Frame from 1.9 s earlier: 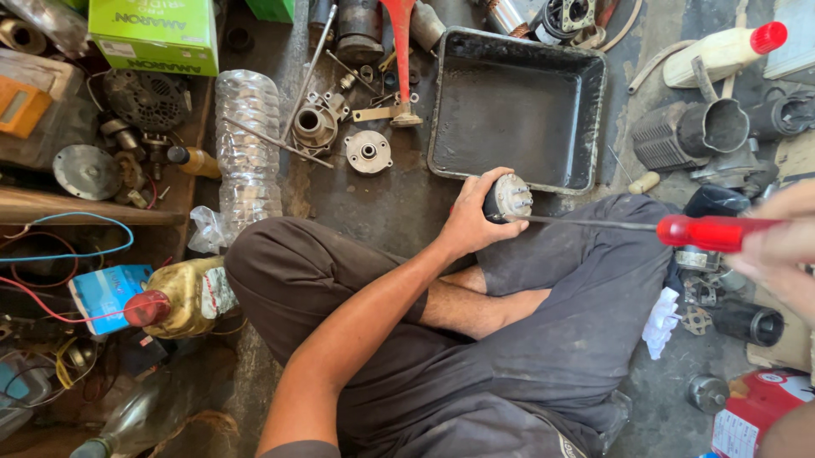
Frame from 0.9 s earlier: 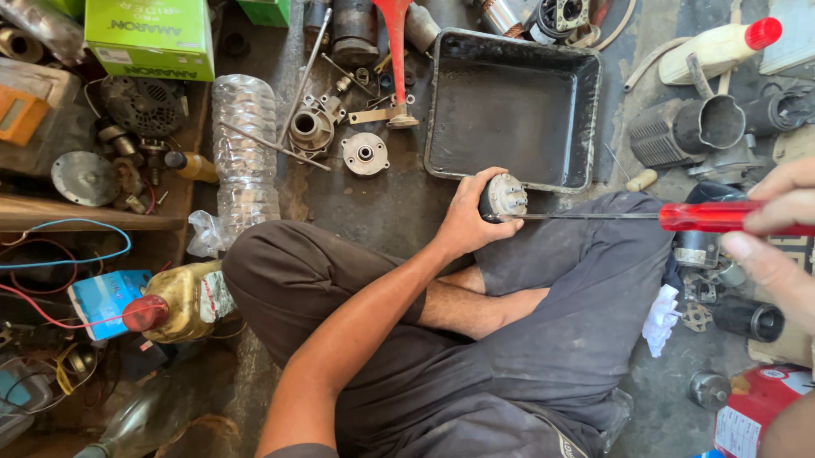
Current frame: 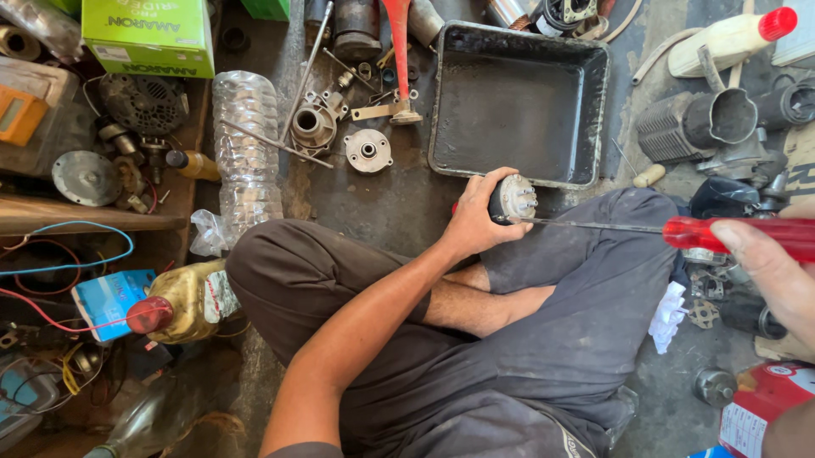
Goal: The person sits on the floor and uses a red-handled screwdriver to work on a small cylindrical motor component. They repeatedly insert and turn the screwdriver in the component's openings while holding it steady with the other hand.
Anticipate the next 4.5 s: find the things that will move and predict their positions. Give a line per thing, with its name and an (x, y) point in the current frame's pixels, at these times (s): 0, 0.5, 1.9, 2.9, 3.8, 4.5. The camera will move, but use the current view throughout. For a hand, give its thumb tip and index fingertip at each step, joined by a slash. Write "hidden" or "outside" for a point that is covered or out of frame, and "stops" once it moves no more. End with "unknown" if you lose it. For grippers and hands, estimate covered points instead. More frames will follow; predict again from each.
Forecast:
red-handled screwdriver: (674, 232) (674, 232) (676, 220) (675, 233) (682, 252) (671, 265)
right hand: (716, 233)/(708, 241) (718, 254)/(727, 252) (746, 245)/(743, 238) (741, 255)/(764, 252) (756, 258)/(750, 272) (733, 299)/(737, 297)

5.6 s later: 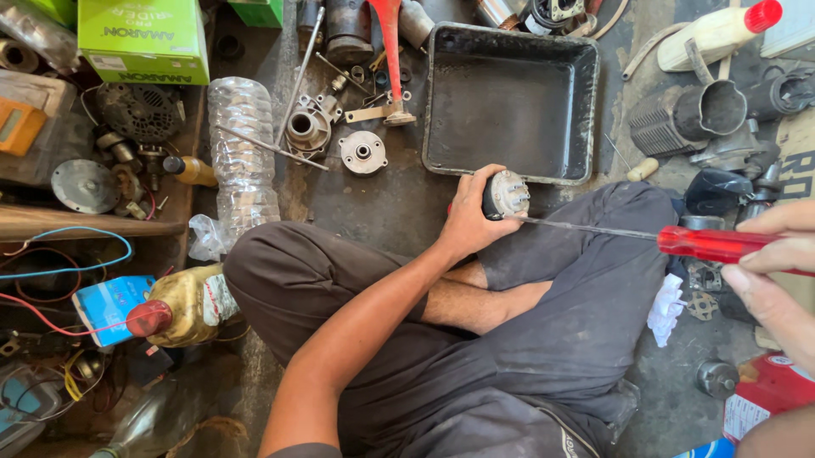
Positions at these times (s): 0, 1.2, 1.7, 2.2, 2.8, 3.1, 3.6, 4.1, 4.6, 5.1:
red-handled screwdriver: (669, 239) (690, 360) (734, 310) (672, 308) (647, 273) (641, 264) (654, 274) (662, 266) (657, 267) (638, 277)
black cylindrical motor component with silver end cap: (506, 196) (521, 234) (518, 253) stops
left hand: (517, 222)/(501, 167) (541, 260)/(501, 203) (530, 278)/(503, 218) (531, 280)/(512, 221) (531, 281)/(515, 222) stops
right hand: (740, 259)/(758, 258) (766, 357)/(756, 326) (812, 379)/(789, 343) (796, 368)/(763, 328) (745, 319)/(726, 283) (750, 306)/(719, 268) (747, 354)/(746, 333) (771, 327)/(772, 317) (758, 333)/(764, 304) (769, 333)/(748, 308)

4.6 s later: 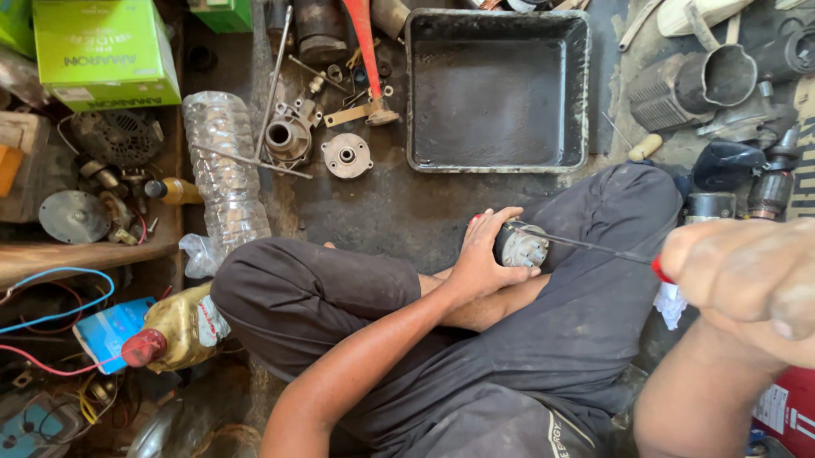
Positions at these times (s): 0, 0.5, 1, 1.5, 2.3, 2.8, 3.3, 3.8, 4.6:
red-handled screwdriver: (661, 265) (638, 280) (671, 251) (696, 236) (670, 254) (674, 256) (669, 269) (673, 268) (684, 263)
right hand: (775, 339)/(782, 305) (784, 344)/(762, 315) outside/(778, 288) (794, 292)/(780, 286) (736, 310)/(760, 312) (743, 322)/(764, 325) (723, 337)/(754, 330) (738, 346)/(751, 336) (773, 325)/(779, 314)

